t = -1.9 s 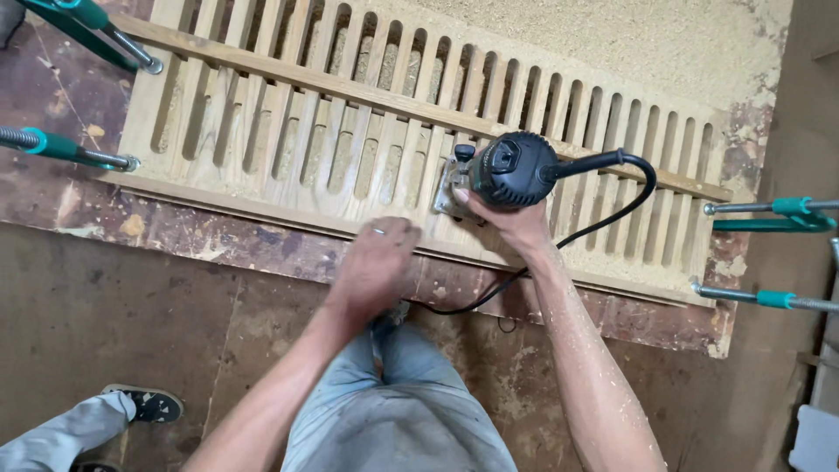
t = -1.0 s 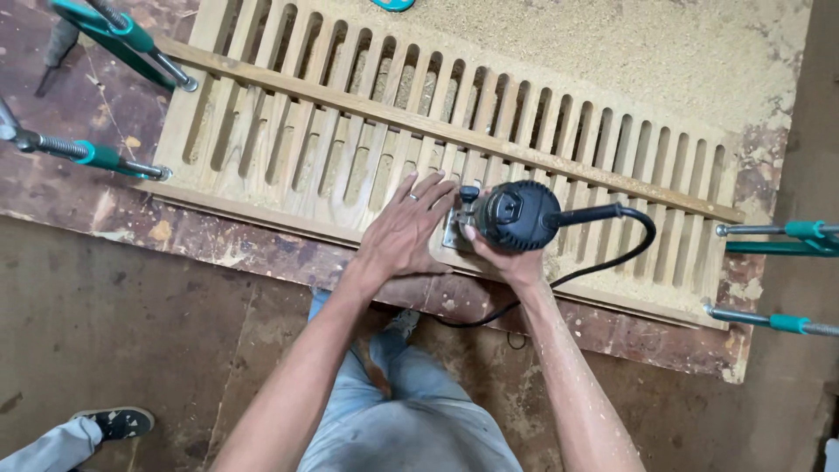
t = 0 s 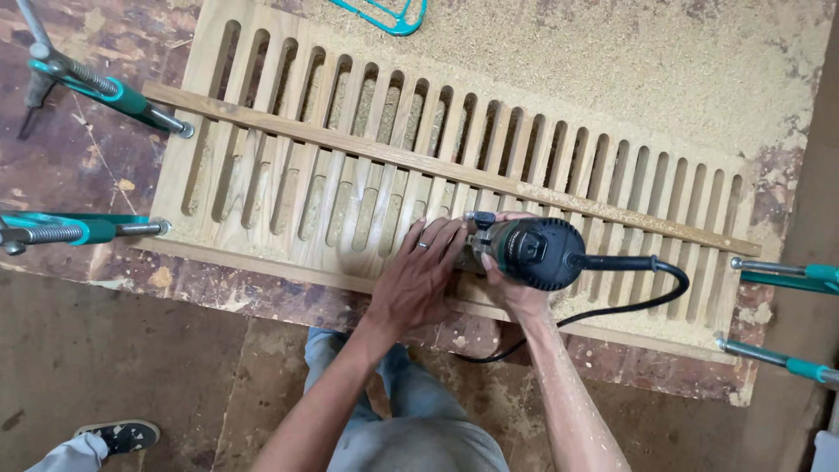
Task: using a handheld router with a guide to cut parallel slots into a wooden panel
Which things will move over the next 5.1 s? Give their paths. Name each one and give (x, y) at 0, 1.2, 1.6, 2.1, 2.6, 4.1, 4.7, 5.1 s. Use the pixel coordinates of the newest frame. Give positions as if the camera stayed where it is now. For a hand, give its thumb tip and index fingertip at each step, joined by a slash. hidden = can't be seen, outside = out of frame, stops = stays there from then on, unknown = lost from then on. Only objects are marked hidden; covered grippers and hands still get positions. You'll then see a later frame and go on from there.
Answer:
black and teal corded trim router: (527, 252) (536, 230) (521, 286) (517, 291) (526, 223) (529, 252) (534, 208) (531, 177)
left hand: (448, 318)/(462, 234) (453, 320)/(468, 246) (447, 321)/(458, 285) (450, 285)/(461, 263) (466, 248)/(476, 225) (460, 286)/(462, 256) (459, 270)/(462, 249) (457, 260)/(456, 244)
right hand: (481, 255)/(508, 225) (491, 229)/(537, 203) (479, 286)/(519, 259) (480, 287)/(522, 256) (478, 218)/(506, 206) (477, 252)/(528, 231) (494, 213)/(517, 199) (504, 162)/(520, 155)

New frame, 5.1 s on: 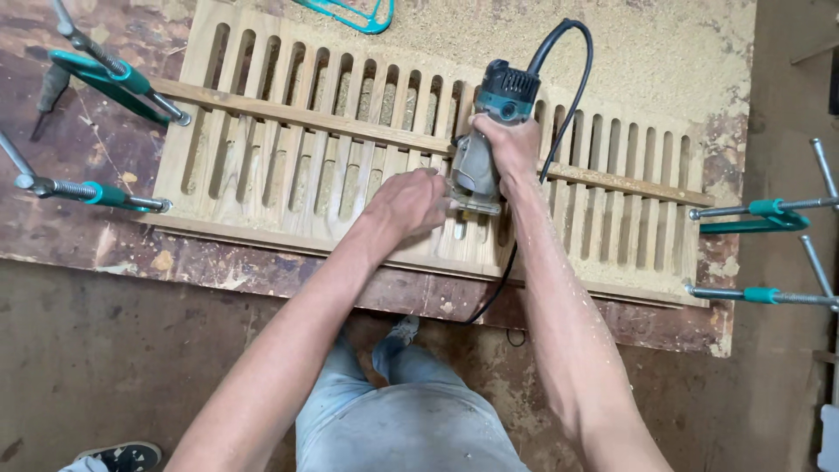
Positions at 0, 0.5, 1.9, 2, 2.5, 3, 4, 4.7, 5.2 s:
black and teal corded trim router: (493, 135) (506, 150) (525, 186) stops
left hand: (435, 218)/(434, 207) (468, 232)/(464, 235) (477, 248)/(472, 218) (478, 246)/(472, 217) (472, 240)/(468, 211) (468, 240)/(467, 211) (465, 238)/(465, 211) (459, 236)/(463, 211) (457, 233)/(464, 208)
right hand: (467, 121)/(482, 118) (484, 137)/(498, 131) (495, 185)/(514, 168) (491, 184)/(509, 166) (486, 186)/(514, 163) (484, 186)/(514, 160) (485, 185)/(510, 167) (484, 184)/(506, 169) (483, 180)/(510, 162)

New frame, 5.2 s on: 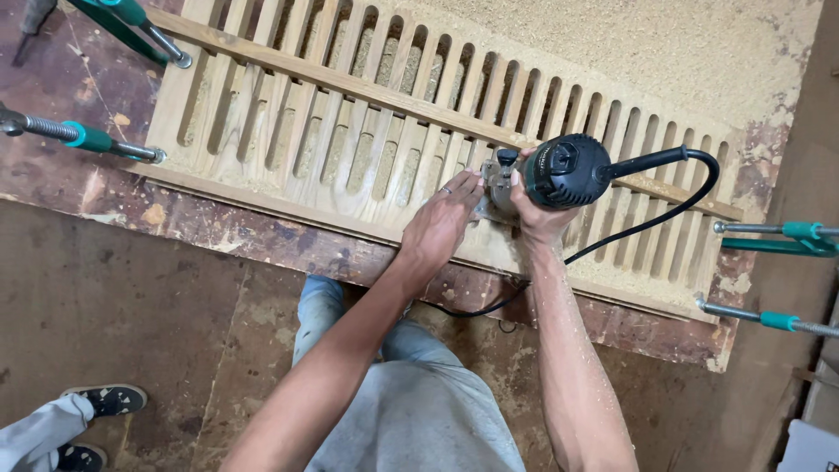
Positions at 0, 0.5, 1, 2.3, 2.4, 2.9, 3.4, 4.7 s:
black and teal corded trim router: (552, 177) (553, 176) (554, 173) (555, 164) (556, 161) (558, 161) stops
left hand: (469, 219)/(479, 193) (473, 215)/(480, 188) (471, 214)/(479, 185) (473, 198)/(483, 172) (473, 196)/(484, 170) (470, 196)/(482, 169) (476, 199)/(484, 173) (469, 236)/(493, 174)
right hand: (507, 166)/(540, 150) (507, 165)/(542, 148) (507, 160)/(543, 143) (507, 152)/(546, 132) (507, 150)/(547, 129) (506, 156)/(558, 130) (508, 157)/(550, 135) (507, 168)/(565, 138)

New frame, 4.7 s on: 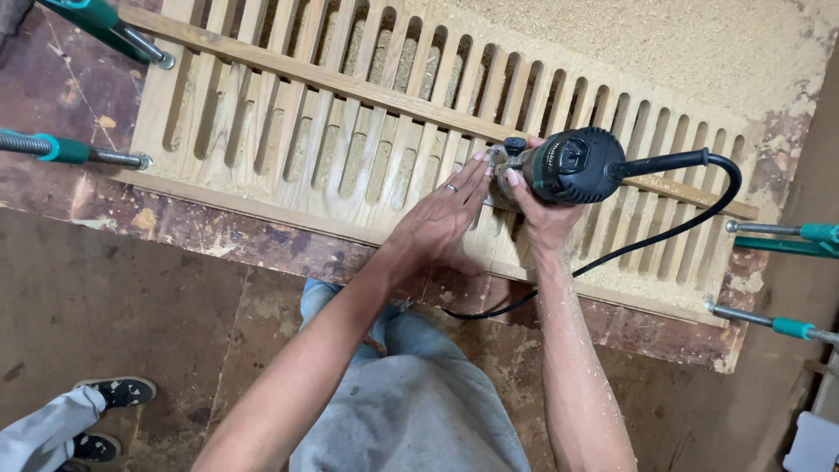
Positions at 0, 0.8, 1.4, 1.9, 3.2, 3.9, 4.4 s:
black and teal corded trim router: (562, 168) (561, 174) (557, 182) (556, 183) (558, 181) (551, 195) (552, 200)
left hand: (465, 241)/(490, 176) (487, 288)/(488, 178) (488, 286)/(488, 188) (491, 288)/(488, 180) (490, 278)/(489, 165) (496, 294)/(496, 168) (498, 257)/(499, 170)
right hand: (504, 170)/(565, 139) (498, 166)/(570, 140) (501, 176)/(577, 155) (498, 172)/(562, 149) (499, 180)/(558, 154) (485, 187)/(546, 166) (493, 193)/(541, 172)

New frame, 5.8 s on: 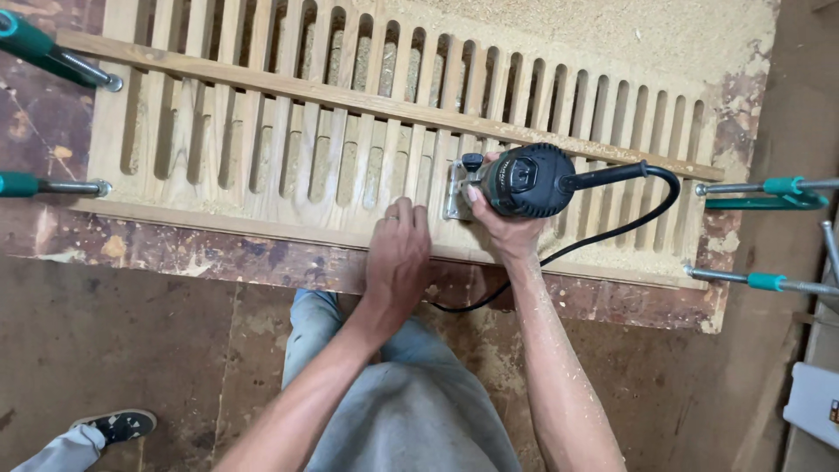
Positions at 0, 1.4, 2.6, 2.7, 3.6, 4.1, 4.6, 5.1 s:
black and teal corded trim router: (516, 184) (517, 187) (512, 214) (512, 215) (510, 219) (509, 218) (512, 222) (510, 225)
left hand: (420, 257)/(417, 224) (396, 261)/(376, 236) (452, 274)/(457, 191) (451, 274)/(458, 192) (447, 268)/(457, 188) (444, 268)/(457, 185) (449, 269)/(460, 188) (452, 266)/(455, 190)
right hand: (459, 185)/(496, 160) (459, 199)/(488, 173) (461, 221)/(487, 197) (461, 222)/(487, 199) (459, 224)/(489, 198) (460, 227)/(487, 201) stops

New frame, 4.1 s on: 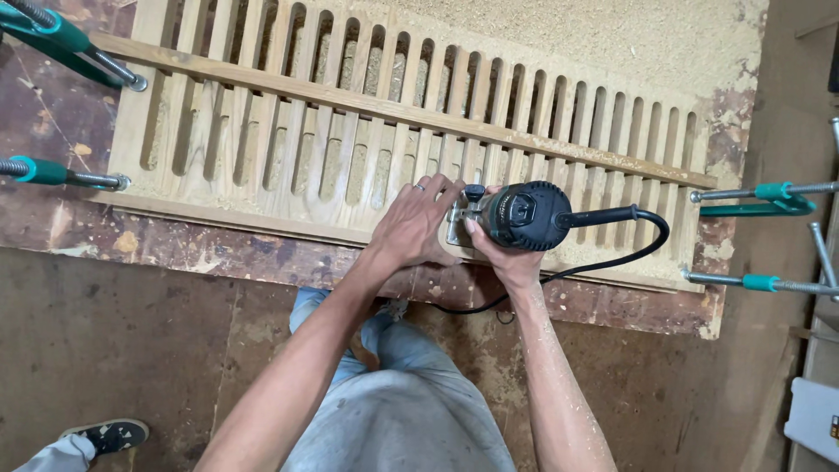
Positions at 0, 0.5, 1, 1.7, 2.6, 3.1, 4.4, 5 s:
black and teal corded trim router: (514, 216) (517, 220) (515, 223) (517, 222) (511, 216) (512, 213) (518, 181) (516, 201)
left hand: (450, 265)/(463, 185) (455, 267)/(467, 188) (458, 263)/(461, 190) (466, 273)/(460, 191) (460, 279)/(455, 186) (466, 275)/(455, 183) (457, 275)/(450, 167) (463, 276)/(453, 171)
right hand: (466, 224)/(493, 199) (465, 224)/(490, 201) (467, 222)/(490, 203) (465, 223)/(495, 198) (460, 217)/(495, 189) (459, 210)/(497, 184) (460, 185)/(506, 155) (455, 201)/(497, 173)

